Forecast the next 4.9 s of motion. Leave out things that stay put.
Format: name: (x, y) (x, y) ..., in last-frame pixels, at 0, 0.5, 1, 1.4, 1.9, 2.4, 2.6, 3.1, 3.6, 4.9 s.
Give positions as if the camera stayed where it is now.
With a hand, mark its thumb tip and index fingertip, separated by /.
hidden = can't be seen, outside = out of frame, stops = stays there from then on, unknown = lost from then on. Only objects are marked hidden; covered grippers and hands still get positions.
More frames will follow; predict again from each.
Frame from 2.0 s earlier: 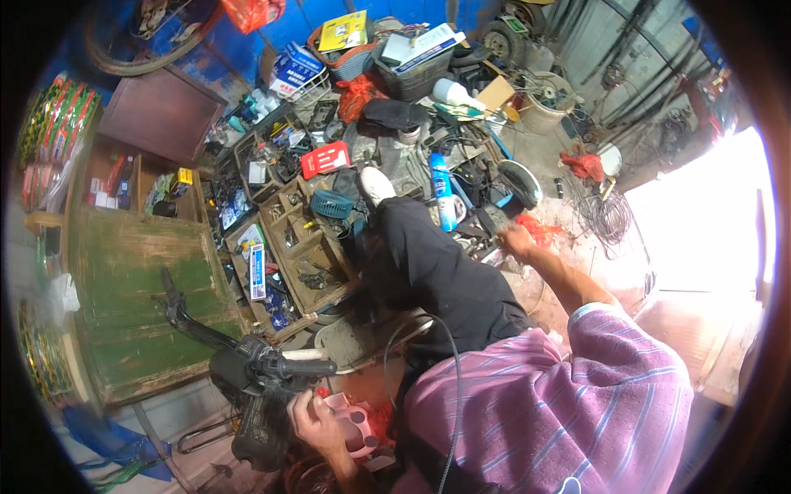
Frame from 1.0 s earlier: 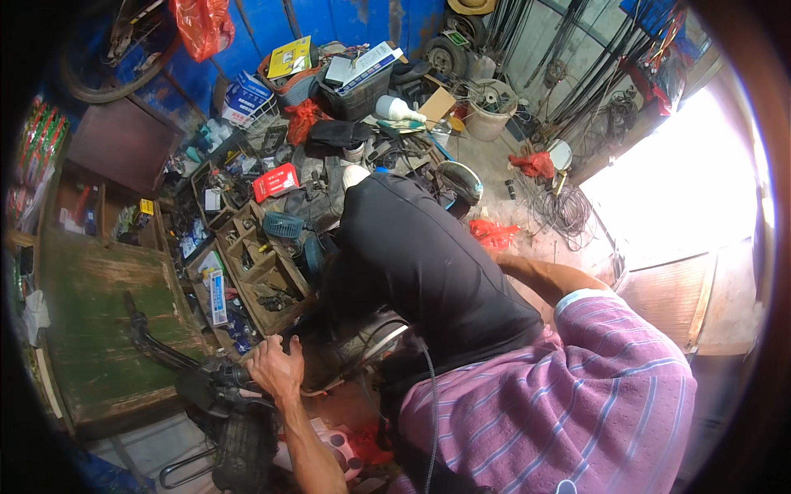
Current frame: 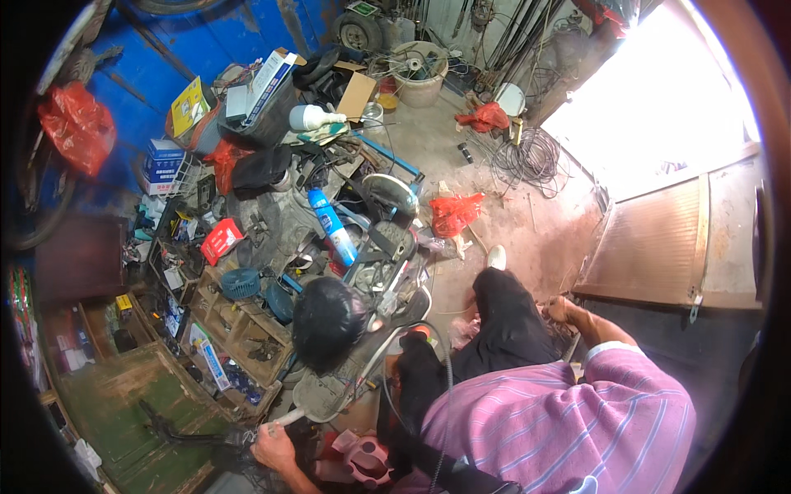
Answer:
left hand: (276, 425)/(270, 429) (343, 365)/(343, 363) (433, 188)/(430, 187) (444, 119)/(443, 119) (417, 106)/(417, 111) (415, 116)/(417, 121) (426, 114)/(427, 119) (433, 110)/(432, 116) (429, 112)/(431, 118) (433, 120)/(435, 125)
right hand: (543, 313)/(544, 317) (564, 248)/(563, 252) (579, 251)/(577, 252) (555, 170)/(556, 174) (475, 88)/(474, 94) (428, 60)/(430, 60) (415, 66)/(423, 67) (406, 76)/(416, 70) (424, 67)/(427, 65) (403, 52)/(400, 47)

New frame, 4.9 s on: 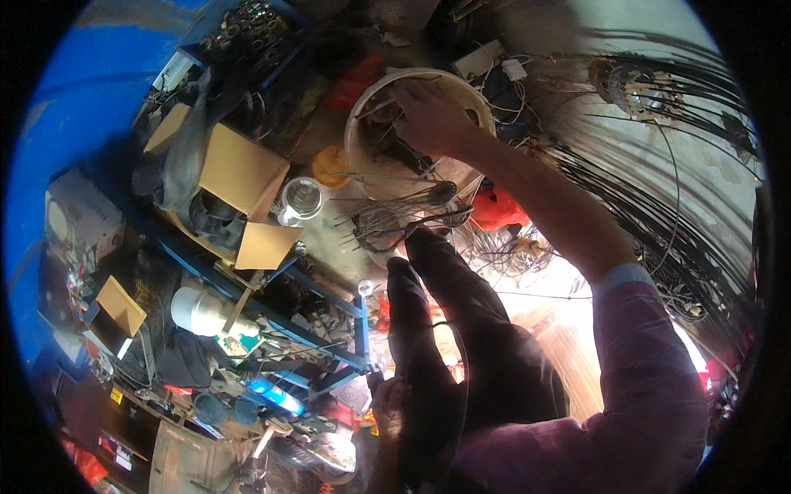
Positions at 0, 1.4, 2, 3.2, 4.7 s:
clear plastic jar of small parts: hidden hidden hidden (655, 399) (626, 407)
translucent jar lid: hidden hidden hidden (653, 403) (629, 406)
off-white tool bucket: (418, 133) (418, 133) (432, 144) (647, 420) hidden
left hand: (399, 389)/(400, 383) (406, 384)/(409, 381) (407, 388)/(413, 384) (428, 427)/(428, 414) (623, 417)/(639, 405)
right hand: (399, 123)/(395, 92) (380, 112)/(385, 98) (385, 128)/(391, 104) (622, 418)/(689, 375) (629, 402)/(626, 390)

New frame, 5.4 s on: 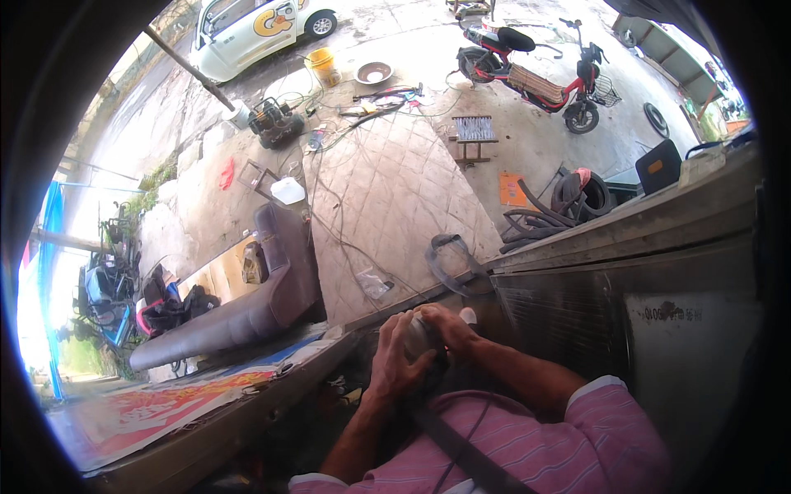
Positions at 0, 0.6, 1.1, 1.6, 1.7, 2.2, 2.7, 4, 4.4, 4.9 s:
clear plastic jar of small parts: (420, 338) (419, 264) (377, 194) (346, 146) (340, 126) (369, 81) (372, 55) (337, 89) (336, 137) (340, 217)
translucent jar lid: (413, 338) (411, 265) (369, 196) (341, 149) (335, 128) (354, 86) (350, 56) (328, 88) (337, 138) (345, 218)
small yellow-handled tool: (378, 424) (361, 355) hidden hidden hidden hidden hidden hidden hidden hidden
left hand: (430, 351)/(404, 315) (427, 261)/(394, 237) (374, 179)/(358, 173) (336, 129)/(335, 141) (343, 118)/(327, 112) (341, 74)/(353, 84) (343, 49)/(348, 56) (335, 80)/(316, 96) (340, 124)/(326, 148) (336, 204)/(335, 236)
right hand: (425, 312)/(415, 311) (416, 244)/(402, 247) (383, 174)/(376, 187) (345, 126)/(344, 138) (345, 115)/(341, 127) (373, 71)/(364, 79) (379, 47)/(365, 52) (322, 86)/(327, 101) (327, 138)/(331, 151) (330, 229)/(346, 232)

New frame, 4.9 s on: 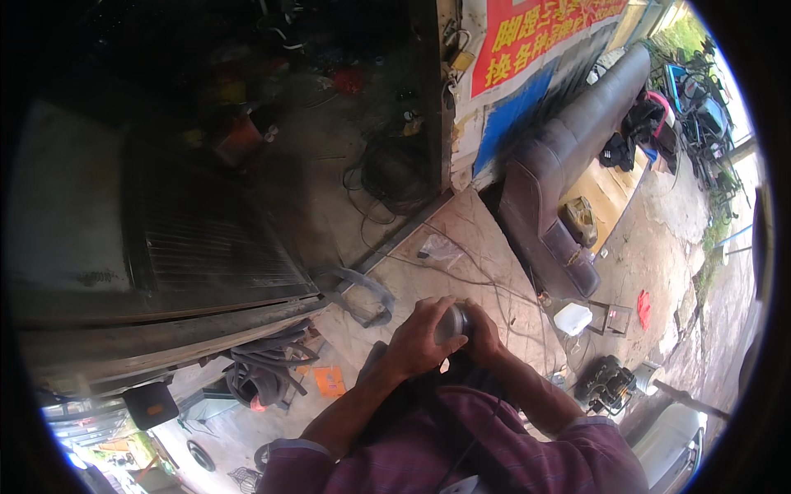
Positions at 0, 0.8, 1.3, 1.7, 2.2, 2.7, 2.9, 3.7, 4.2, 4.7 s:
clear plastic jar of small parts: (457, 322) (284, 160) (232, 85) (245, 39) (276, 13) outside outside outside outside outside
translucent jar lid: (450, 324) (278, 164) (226, 88) (239, 42) (270, 14) outside outside hidden hidden hidden
small yellow-handled tool: hidden hidden (239, 75) (251, 32) (296, 1) outside outside hidden hidden hidden
left hand: (463, 340)/(452, 296) (287, 160)/(275, 137) (229, 85)/(232, 87) (240, 36)/(246, 45) (270, 7)/(278, 14) outside outside outside outside/(378, 3) unknown
right hand: (470, 302)/(449, 304) (289, 145)/(283, 162) (236, 74)/(244, 76) (248, 30)/(256, 33) outside/(299, 4) outside outside (487, 44)/(493, 50) (476, 49)/(482, 56) (461, 22)/(468, 27)

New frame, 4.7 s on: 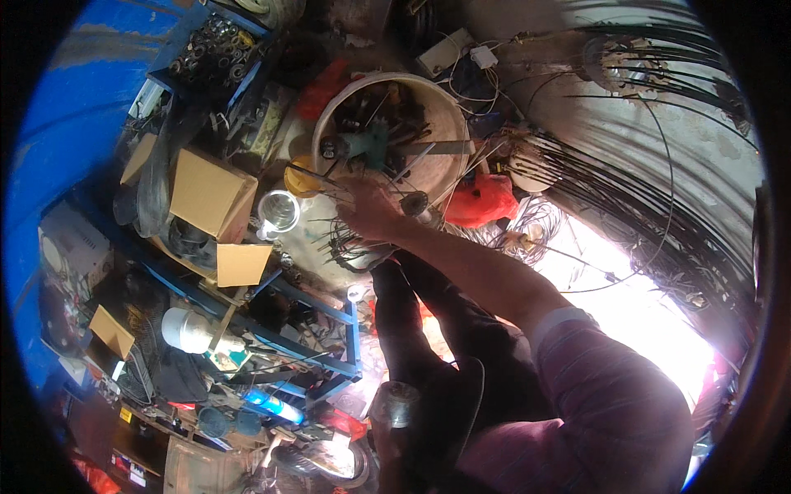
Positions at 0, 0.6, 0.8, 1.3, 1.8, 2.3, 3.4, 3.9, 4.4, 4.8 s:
clear plastic jar of small parts: (400, 407) (388, 403) (389, 403) (387, 400) (382, 392) (395, 393) (397, 396) (387, 397) (387, 397) (405, 402)
long thin metal tool: hidden hidden hidden hidden hidden hidden hidden hidden (439, 110) (448, 179)
right hand: (341, 207)/(342, 185) (397, 95)/(399, 89) (389, 96)/(392, 92) (391, 94)/(389, 93) (403, 98)/(402, 91) (399, 105)/(400, 95) (402, 104)/(404, 88) (409, 107)/(414, 99) (454, 109)/(454, 93) (457, 174)/(468, 165)

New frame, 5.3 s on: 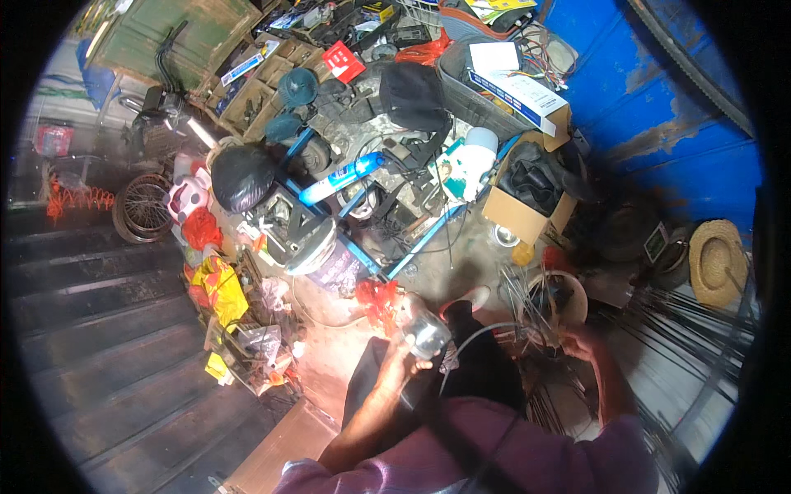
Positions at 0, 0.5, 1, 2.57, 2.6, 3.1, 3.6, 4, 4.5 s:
clear plastic jar of small parts: (426, 335) (362, 364) (355, 391) (375, 408) (374, 408) (369, 422) (358, 464) (368, 480) (360, 490)
long thin metal tool: (552, 333) (470, 307) (476, 254) (459, 207) (456, 207) (457, 234) (396, 269) (331, 336) (274, 392)
left hand: (416, 338)/(424, 326) (336, 373)/(357, 354) (337, 407)/(350, 388) (360, 419)/(371, 403) (360, 420)/(370, 403) (368, 435)/(367, 417) (358, 478)/(357, 460) (371, 493)/(365, 475) outside/(361, 487)
right hand: (563, 327)/(561, 330) (467, 282)/(452, 291) (464, 236)/(461, 248) (461, 190)/(461, 196) (460, 194)/(461, 200) (463, 235)/(469, 238) (414, 271)/(412, 269) (342, 302)/(340, 297) (273, 392)/(274, 384)

